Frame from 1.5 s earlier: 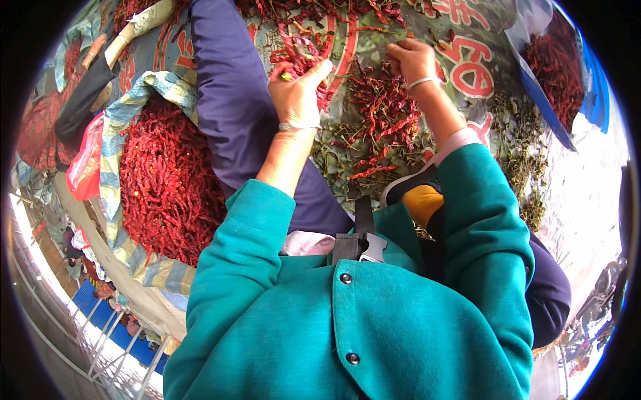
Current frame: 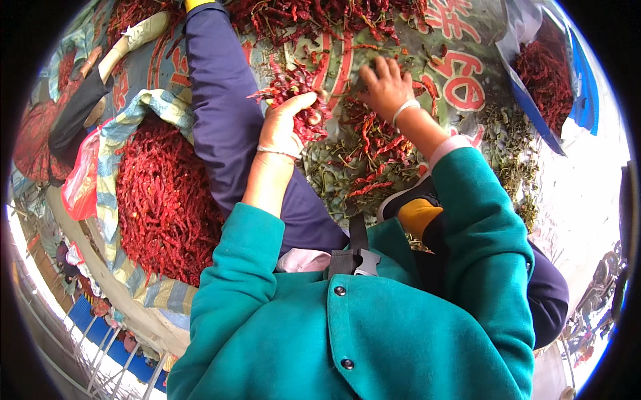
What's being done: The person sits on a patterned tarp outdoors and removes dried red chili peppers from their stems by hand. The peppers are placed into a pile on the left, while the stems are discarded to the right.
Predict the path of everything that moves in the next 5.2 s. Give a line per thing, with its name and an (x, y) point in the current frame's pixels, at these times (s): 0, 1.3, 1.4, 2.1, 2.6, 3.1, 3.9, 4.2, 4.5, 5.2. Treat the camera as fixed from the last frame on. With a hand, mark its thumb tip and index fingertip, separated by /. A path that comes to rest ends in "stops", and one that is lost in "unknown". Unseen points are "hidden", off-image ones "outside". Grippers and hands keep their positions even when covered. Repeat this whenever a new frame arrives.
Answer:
bunch of dried red chilies: (297, 98) (304, 85) (306, 85) (303, 118) (302, 95) (298, 94) (294, 95) (300, 95) (304, 89) (293, 87)
dried red chili with stem: hidden hidden hidden hidden hidden hidden (363, 20) (343, 54) (316, 70) hidden
left hand: (310, 93)/(315, 87) (322, 83)/(319, 74) (324, 83)/(321, 74) (314, 106)/(318, 107) (320, 82)/(316, 77) (309, 84)/(311, 82) (305, 81)/(308, 77) (315, 80)/(314, 77) (325, 86)/(319, 78) (313, 79)/(303, 72)
right hand: (368, 89)/(362, 65) (330, 76)/(327, 76) (328, 75)/(325, 75) (391, 51)/(389, 48) (356, 64)/(359, 60) (326, 101)/(331, 97) (362, 23)/(368, 21) (346, 73)/(345, 77) (328, 102)/(326, 100) (353, 58)/(369, 52)

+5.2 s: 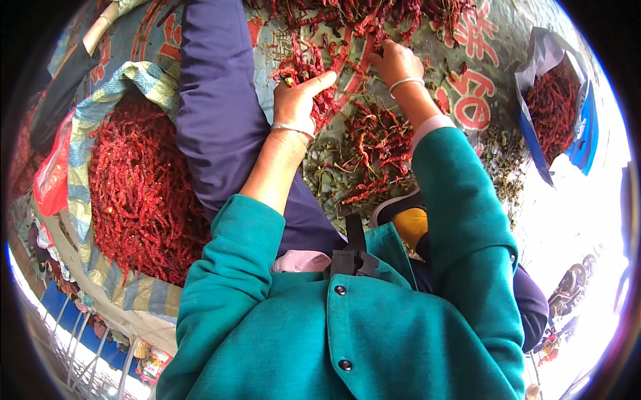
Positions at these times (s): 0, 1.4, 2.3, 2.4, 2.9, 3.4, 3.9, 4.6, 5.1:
bunch of dried red chilies: (307, 80) (304, 80) (279, 63) (289, 69) (303, 79) (316, 83) (318, 86) (325, 80) (307, 86)
pale orange-red dried chili: hidden hidden hidden hidden (383, 52) (358, 78) hidden hidden hidden
left hand: (332, 76)/(321, 64) (327, 76)/(320, 68) (306, 61)/(294, 51) (311, 65)/(302, 56) (321, 68)/(320, 61) (338, 81)/(336, 73) (339, 89)/(335, 77) (341, 88)/(337, 76) (328, 80)/(330, 76)
right hand: (368, 56)/(385, 53) (365, 74)/(363, 75) (381, 63)/(376, 63) (356, 78)/(355, 76) (373, 56)/(366, 59) (362, 83)/(351, 74) (402, 35)/(413, 37) (347, 93)/(344, 90) (354, 89)/(347, 89)

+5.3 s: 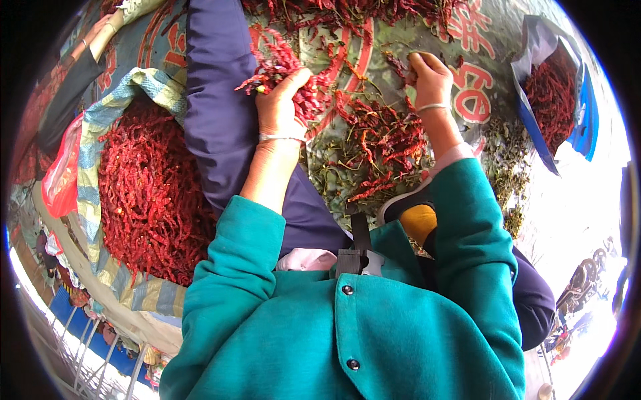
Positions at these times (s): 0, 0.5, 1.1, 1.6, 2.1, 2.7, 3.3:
bunch of dried red chilies: (286, 78) (282, 73) (279, 68) (276, 71) (299, 87) (290, 105) hidden
sprig of dried red chilies: hidden hidden (339, 4) (341, 28) (342, 52) (342, 80) hidden
left hand: (302, 69)/(300, 68) (296, 65)/(289, 58) (293, 59)/(288, 54) (290, 61)/(283, 56) (316, 78)/(315, 72) (312, 102)/(304, 89) (158, 240)/(114, 231)
right hand: (409, 57)/(406, 53) (355, 130)/(346, 104) (363, 92)/(357, 77) (358, 48)/(361, 44) (363, 70)/(359, 79) (344, 90)/(343, 101) (327, 123)/(319, 123)

